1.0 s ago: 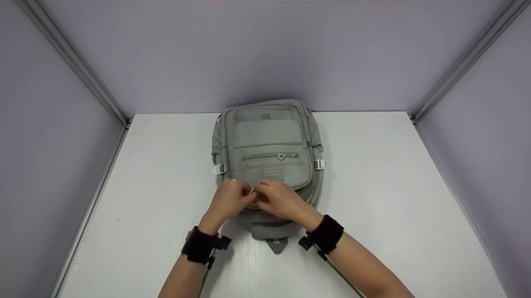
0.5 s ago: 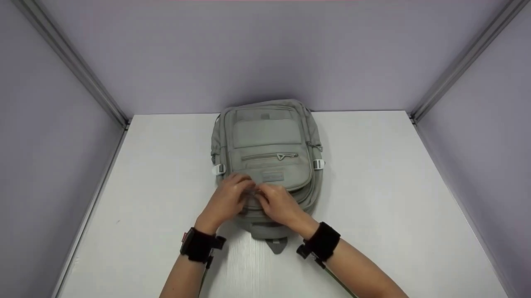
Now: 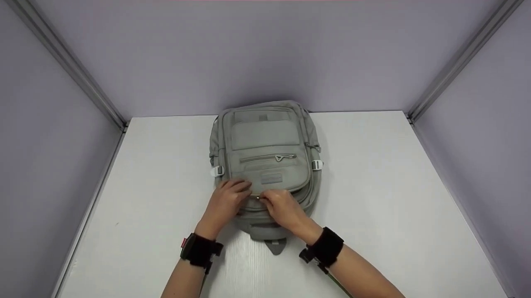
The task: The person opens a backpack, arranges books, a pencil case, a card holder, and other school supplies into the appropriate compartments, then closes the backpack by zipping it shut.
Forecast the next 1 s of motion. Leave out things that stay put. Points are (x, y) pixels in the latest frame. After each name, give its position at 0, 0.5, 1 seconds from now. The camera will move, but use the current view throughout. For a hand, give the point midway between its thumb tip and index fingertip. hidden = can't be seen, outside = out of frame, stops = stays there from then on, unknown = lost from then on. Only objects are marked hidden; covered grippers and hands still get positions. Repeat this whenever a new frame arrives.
right hand: (259, 199) (278, 195) (301, 190)

